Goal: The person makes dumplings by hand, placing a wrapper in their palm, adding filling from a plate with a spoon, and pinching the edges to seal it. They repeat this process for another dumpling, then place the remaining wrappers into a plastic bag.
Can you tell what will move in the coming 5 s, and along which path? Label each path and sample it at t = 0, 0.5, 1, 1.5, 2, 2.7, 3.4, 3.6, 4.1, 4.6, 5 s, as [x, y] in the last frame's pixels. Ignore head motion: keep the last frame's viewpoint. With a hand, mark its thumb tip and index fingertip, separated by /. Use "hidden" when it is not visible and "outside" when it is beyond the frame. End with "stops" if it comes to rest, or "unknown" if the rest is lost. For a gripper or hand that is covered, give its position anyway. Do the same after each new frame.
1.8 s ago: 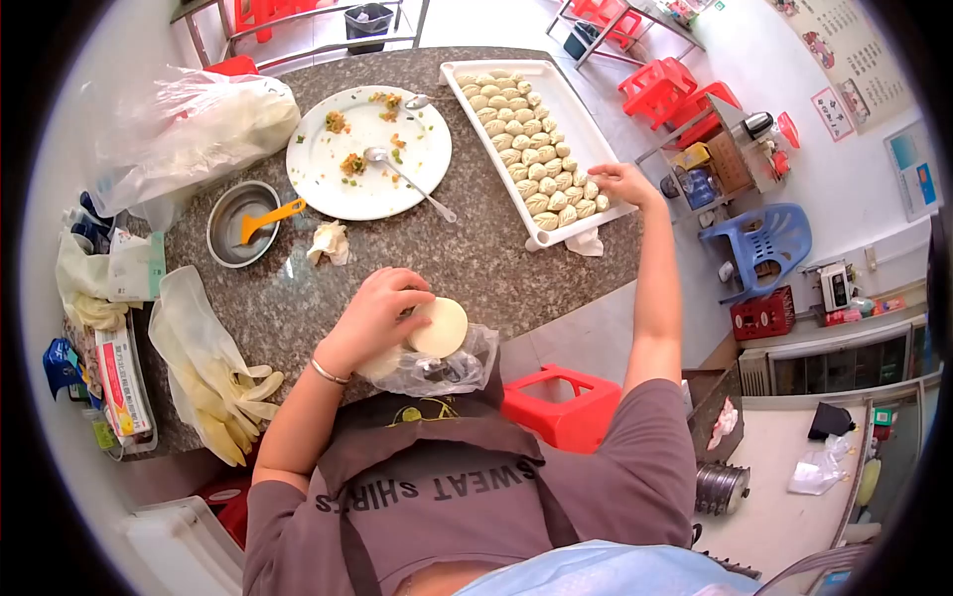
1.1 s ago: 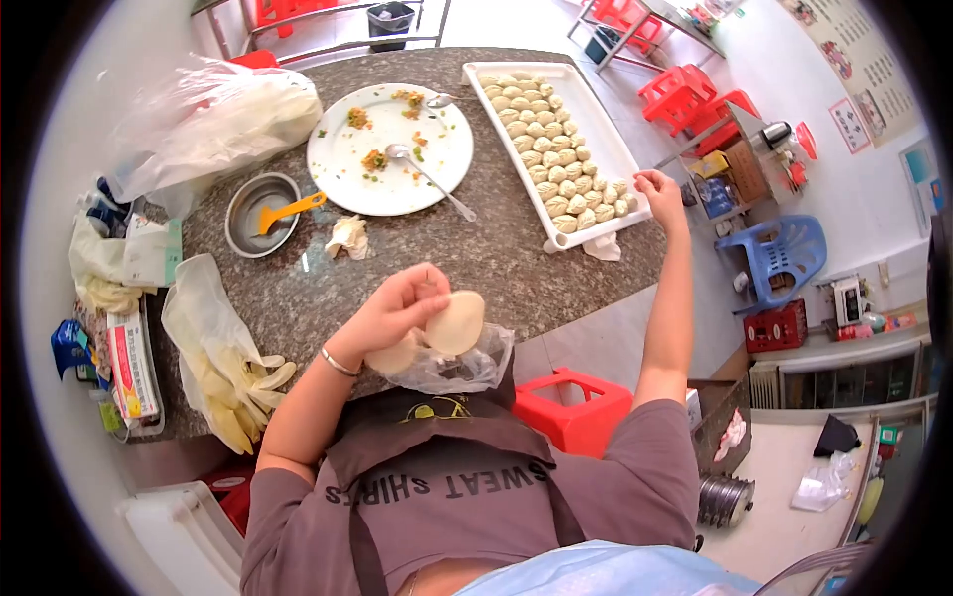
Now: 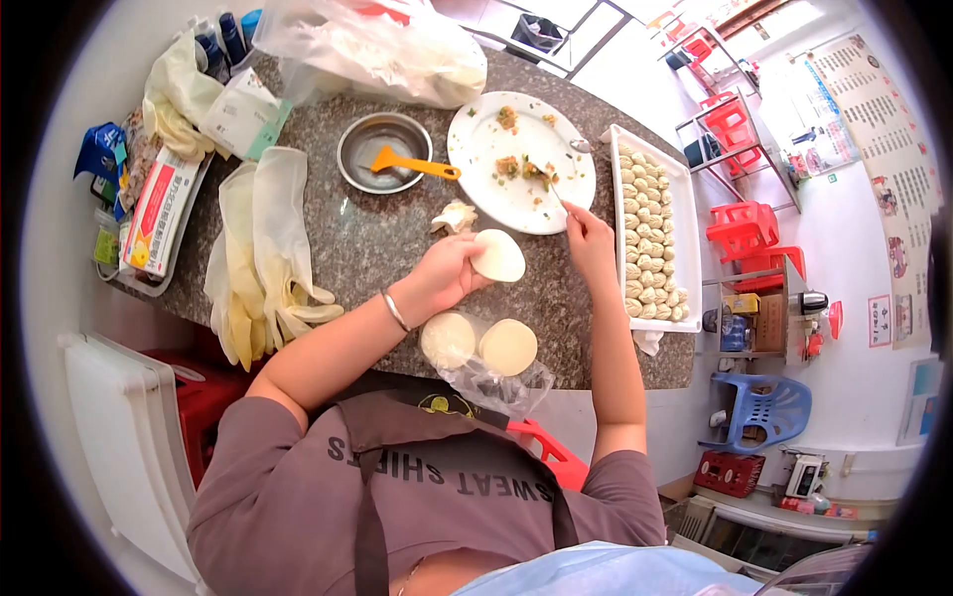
metal spoon: [548, 183] [531, 195] [564, 206] [542, 231] [514, 249] [543, 196] stops
round dumpling wrapper: [497, 256] [492, 238] [496, 234] [495, 235] [491, 234] [505, 220] [505, 216] [500, 213] [510, 228] stops
left hand: [483, 244]/[497, 240] [472, 221]/[492, 216] [475, 215]/[496, 210] [475, 215]/[497, 215] [465, 201]/[496, 209] [499, 228]/[504, 203] [495, 231]/[497, 219] [490, 223]/[491, 212] [505, 244]/[508, 231] [501, 241]/[504, 230] [501, 238]/[503, 230]
right hand: [575, 215]/[570, 202] [562, 231]/[557, 217] [584, 254]/[581, 237] [554, 282]/[546, 264] [547, 289]/[543, 267] [519, 240]/[522, 225] [522, 215]/[518, 209] [517, 221]/[519, 216] [523, 229]/[524, 226] stops

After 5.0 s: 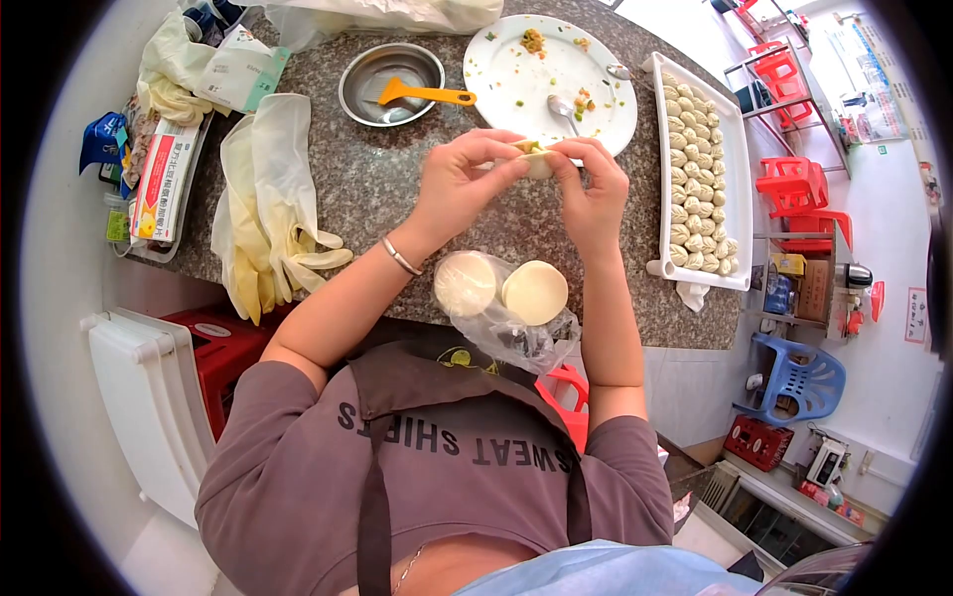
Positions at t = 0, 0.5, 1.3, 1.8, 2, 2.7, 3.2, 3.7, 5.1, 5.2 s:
round dumpling wrapper: [533, 159] [524, 162] [528, 165] [528, 169] [536, 170] [533, 170] [526, 171] [533, 179] [524, 174] [533, 171]

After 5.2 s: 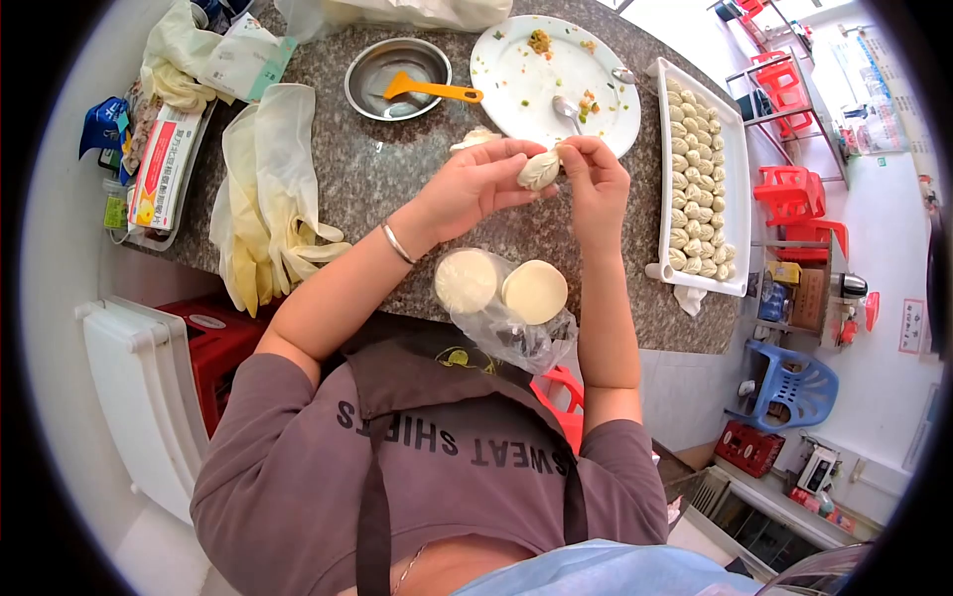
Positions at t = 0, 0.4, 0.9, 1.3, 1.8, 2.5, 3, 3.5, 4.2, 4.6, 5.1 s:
metal spoon: [575, 121] [575, 121] [575, 121] [575, 121] [575, 121] [578, 123] [575, 81] [571, 46] [587, 91] [588, 141] [580, 156]
round dumpling wrapper: [539, 170] [537, 177] [706, 204] [717, 236] [728, 237] stops
round dumpling wrapper: hidden hidden [476, 294] [476, 294] [485, 286] [556, 250] [531, 191] [521, 183] [521, 177] [523, 165] [526, 164]
left hand: [519, 152]/[541, 149] [516, 157]/[544, 161] [555, 275]/[569, 250] [545, 291]/[560, 277] [543, 277]/[545, 271] [551, 217]/[552, 218] [530, 185]/[544, 177] [514, 175]/[532, 170] [505, 155]/[527, 159] [499, 140]/[528, 140] [499, 137]/[529, 136]
right hand: [563, 148]/[559, 147] [559, 160]/[554, 154] [696, 213]/[710, 193] [728, 239]/[727, 228] [673, 196]/[680, 179] [609, 173]/[603, 156] [638, 93]/[632, 79] [599, 71]/[590, 64] [621, 126]/[615, 113] [613, 184]/[609, 167] [604, 214]/[600, 196]

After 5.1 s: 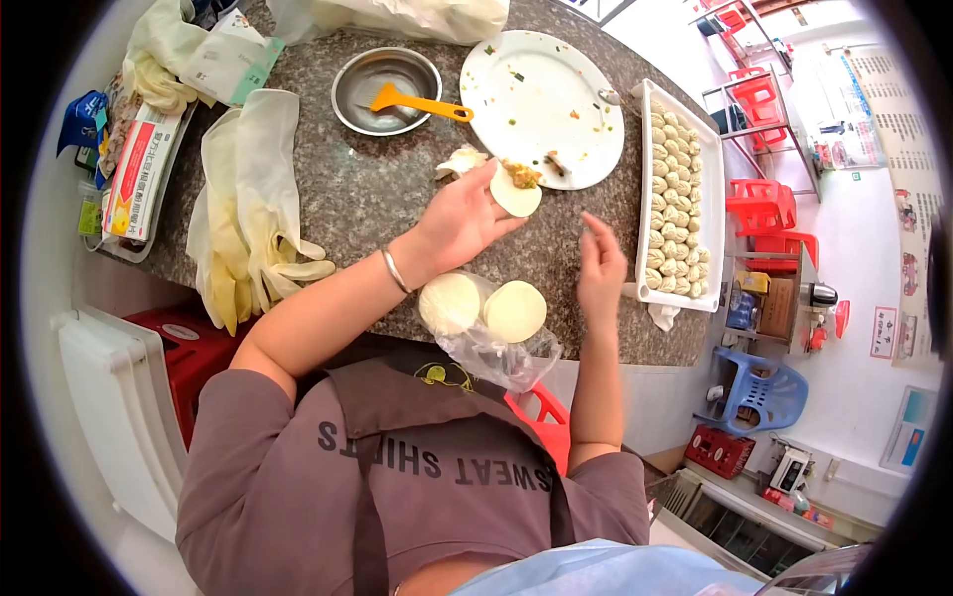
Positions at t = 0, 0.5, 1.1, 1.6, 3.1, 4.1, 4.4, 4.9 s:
metal spoon: [563, 177] [581, 145] [584, 140] [624, 117] [611, 114] [540, 57] [520, 92] [540, 130]
right hand: [586, 238]/[582, 220] [603, 196]/[599, 181] [603, 189]/[599, 173] [632, 165]/[632, 151] [623, 156]/[620, 144] [579, 94]/[568, 84] [574, 114]/[559, 108] [600, 143]/[583, 138]

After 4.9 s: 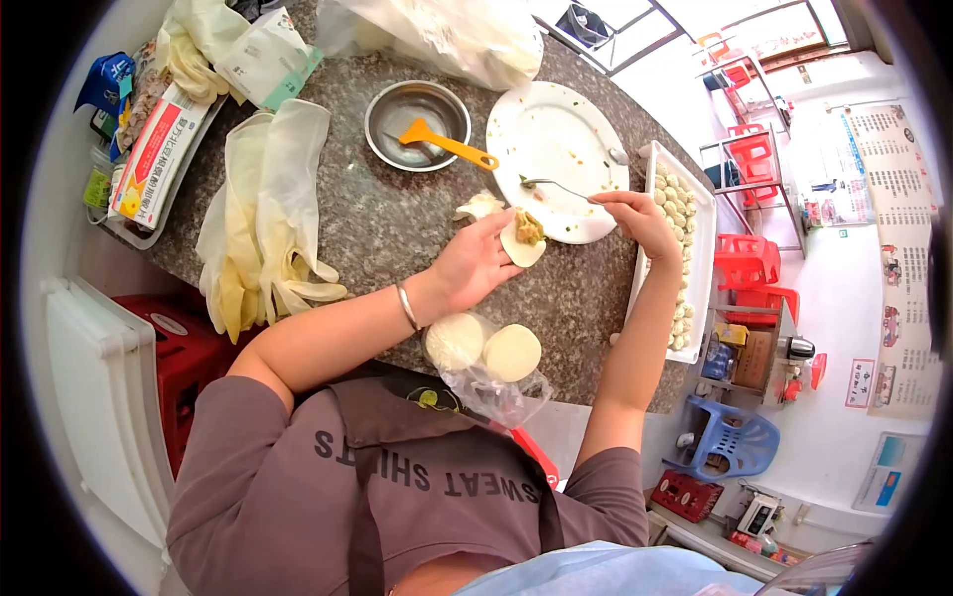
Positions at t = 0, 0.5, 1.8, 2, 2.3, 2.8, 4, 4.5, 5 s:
metal spoon: [554, 183] [545, 157] [593, 147] [585, 171] [604, 174] [619, 177] [596, 194] [555, 237] [565, 198]
right hand: [609, 204]/[594, 197] [596, 181]/[580, 178] [630, 180]/[615, 173] [621, 209]/[609, 202] [628, 214]/[622, 206] [644, 216]/[640, 206] [616, 236]/[611, 225] [585, 287]/[581, 269] [587, 252]/[584, 235]

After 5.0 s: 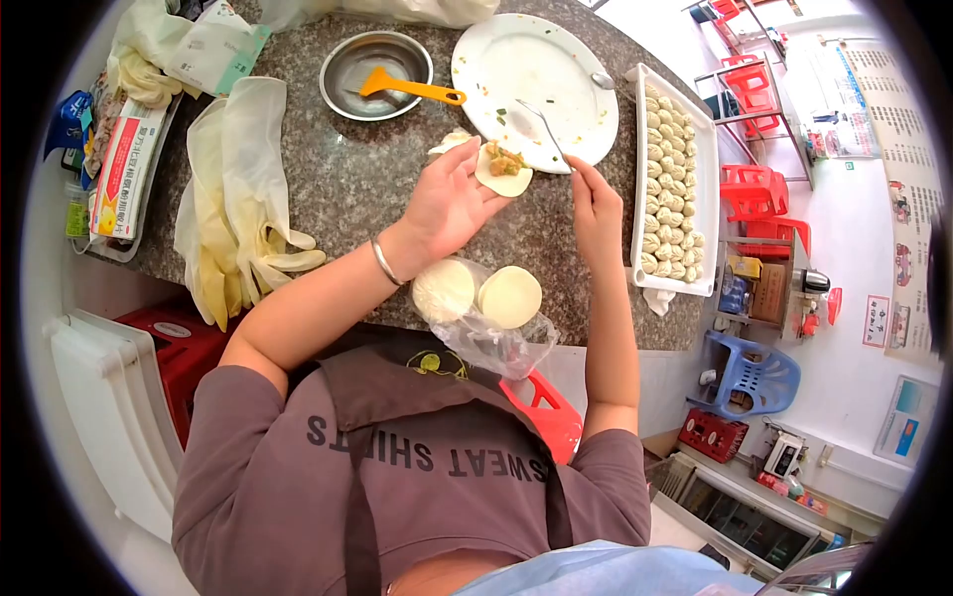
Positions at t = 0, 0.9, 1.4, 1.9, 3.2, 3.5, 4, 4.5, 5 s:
metal spoon: [545, 125] [550, 167] [545, 176] [556, 201] [526, 170] [543, 162] [528, 170] [541, 182] [522, 169]
left hand: [469, 136]/[506, 146] [476, 142]/[503, 143] [480, 146]/[508, 152] [479, 139]/[510, 145] [471, 141]/[495, 140] [486, 154]/[511, 161] [462, 126]/[493, 133] [478, 149]/[498, 153] [462, 130]/[489, 137]
right hand: [577, 179]/[572, 162] [576, 231]/[571, 213] [567, 245]/[562, 224] [575, 271]/[567, 248] [568, 219]/[560, 202] [580, 219]/[573, 202] [572, 216]/[563, 195] [579, 233]/[573, 214] [565, 215]/[559, 197]

